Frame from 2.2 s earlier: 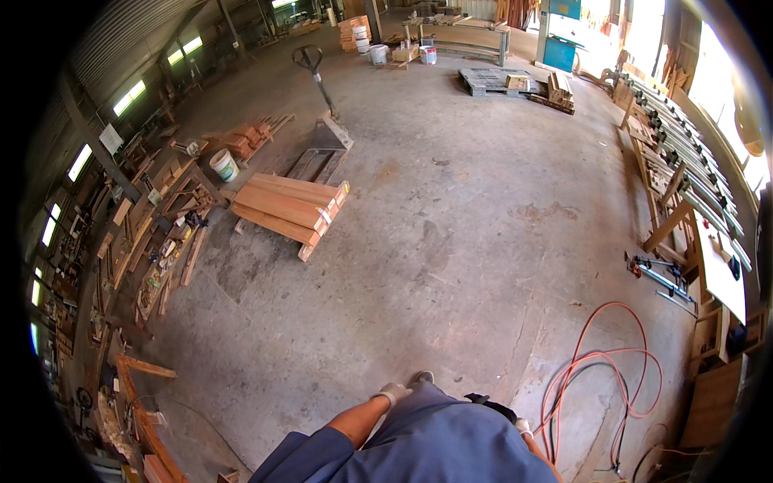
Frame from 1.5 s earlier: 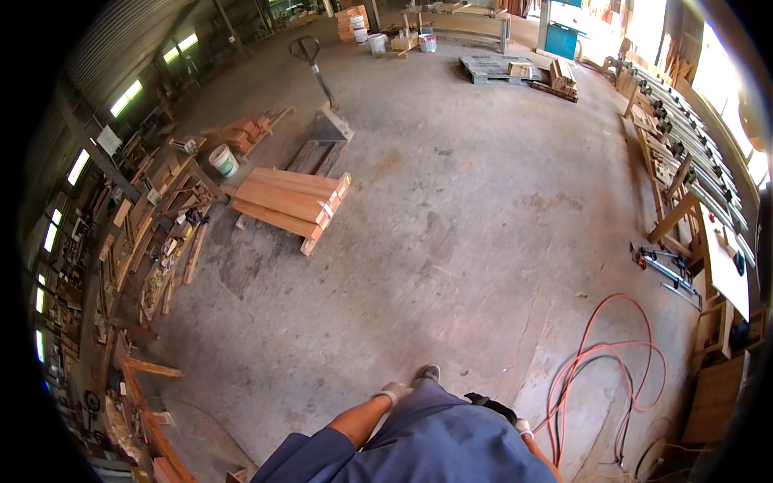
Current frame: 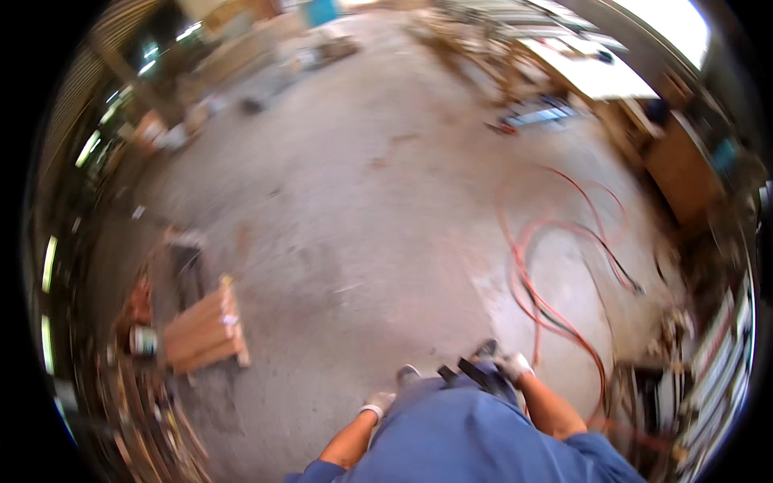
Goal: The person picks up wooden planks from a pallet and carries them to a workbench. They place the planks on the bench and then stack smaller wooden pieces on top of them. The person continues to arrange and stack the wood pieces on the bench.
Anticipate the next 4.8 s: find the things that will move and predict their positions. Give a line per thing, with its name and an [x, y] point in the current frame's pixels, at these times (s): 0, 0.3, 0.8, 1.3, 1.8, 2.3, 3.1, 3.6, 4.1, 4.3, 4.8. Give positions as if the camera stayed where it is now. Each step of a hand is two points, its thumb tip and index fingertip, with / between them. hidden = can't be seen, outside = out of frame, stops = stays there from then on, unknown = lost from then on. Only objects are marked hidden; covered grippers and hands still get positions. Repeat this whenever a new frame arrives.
left hand: [394, 398]/[392, 397] [405, 360]/[397, 361] [439, 311]/[432, 308] [466, 242]/[472, 244] [472, 257]/[473, 258] [487, 273]/[480, 279] [462, 229]/[464, 235] [457, 221]/[453, 227] [432, 177]/[430, 184] [426, 167]/[422, 174] [385, 121]/[382, 126]
right hand: [496, 362]/[499, 366] [523, 356]/[523, 363] [533, 363]/[532, 372] [565, 290]/[563, 299] [576, 285]/[576, 291] [599, 228]/[601, 237] [563, 196]/[566, 206] [542, 164]/[545, 170] [487, 104]/[495, 111] [460, 79]/[465, 85] [466, 89]/[472, 95]

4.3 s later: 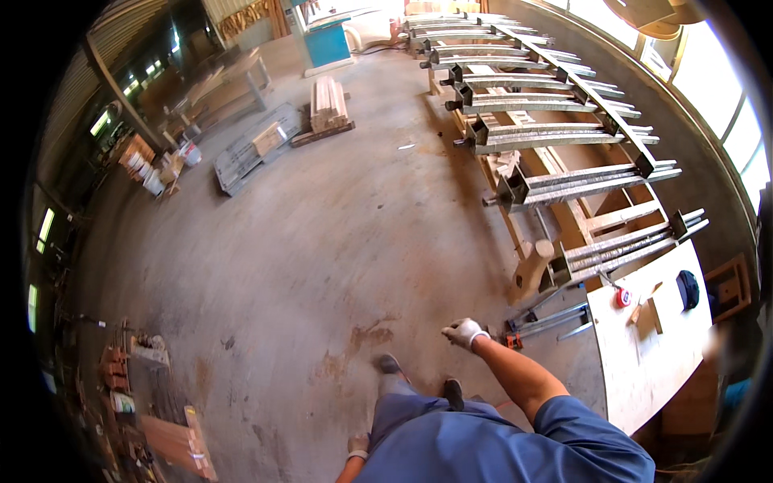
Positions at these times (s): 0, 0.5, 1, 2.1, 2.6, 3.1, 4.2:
small blue and white pack: hidden hidden [326, 275] [328, 169] [339, 118] hidden [346, 79]
left hand: [370, 436]/[365, 436] [329, 352]/[327, 352] [325, 265]/[327, 269] [327, 167]/[325, 171] [338, 115]/[339, 115] [343, 119]/[344, 123] [346, 78]/[345, 80]
right hand: [443, 333]/[450, 338] [453, 328]/[459, 337] [430, 262]/[436, 274] [400, 139]/[404, 145] [394, 105]/[400, 111] [380, 76]/[384, 81] [379, 53]/[383, 58]

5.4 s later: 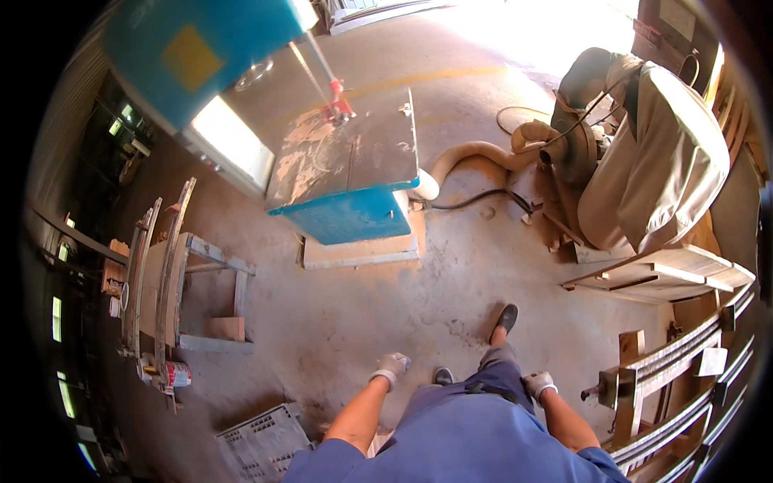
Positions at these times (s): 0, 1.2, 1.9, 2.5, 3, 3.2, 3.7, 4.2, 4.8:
small blue and white pack: [406, 363] hidden hidden hidden [406, 115] [404, 95] hidden hidden [475, 38]
left hand: [403, 360]/[406, 364] [469, 192]/[466, 196] [437, 152]/[435, 157] [420, 137]/[419, 140] [414, 110]/[413, 112] [411, 92]/[409, 94] [435, 79]/[433, 81] [450, 61]/[448, 64] [481, 38]/[479, 39]
right hand: [524, 374]/[523, 376] [540, 239]/[541, 250] [520, 174]/[523, 187] [521, 170]/[523, 183] [487, 130]/[489, 141] [482, 115]/[484, 122] [476, 107]/[475, 114] [512, 68]/[509, 74] [507, 63]/[506, 70]

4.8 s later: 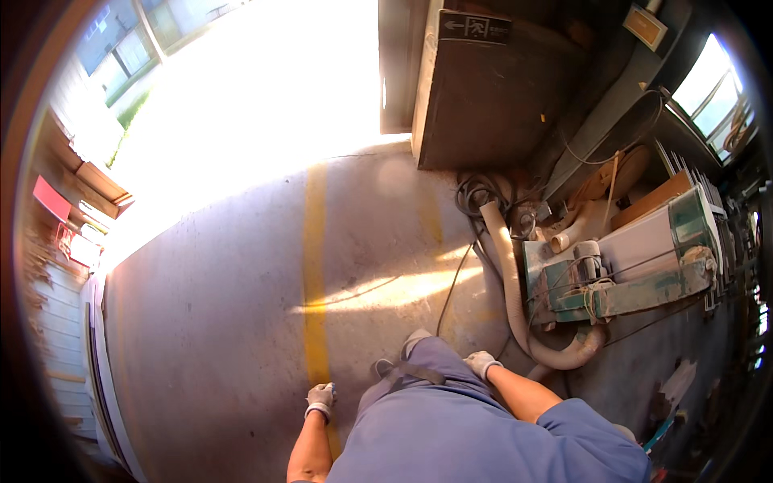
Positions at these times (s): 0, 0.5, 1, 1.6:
left hand: [334, 381]/[336, 384] [332, 360]/[329, 368] [322, 293]/[326, 303] [232, 208]/[236, 216]
right hand: [461, 362]/[465, 363] [440, 295]/[444, 294] [363, 164]/[366, 168] [332, 169]/[341, 170]

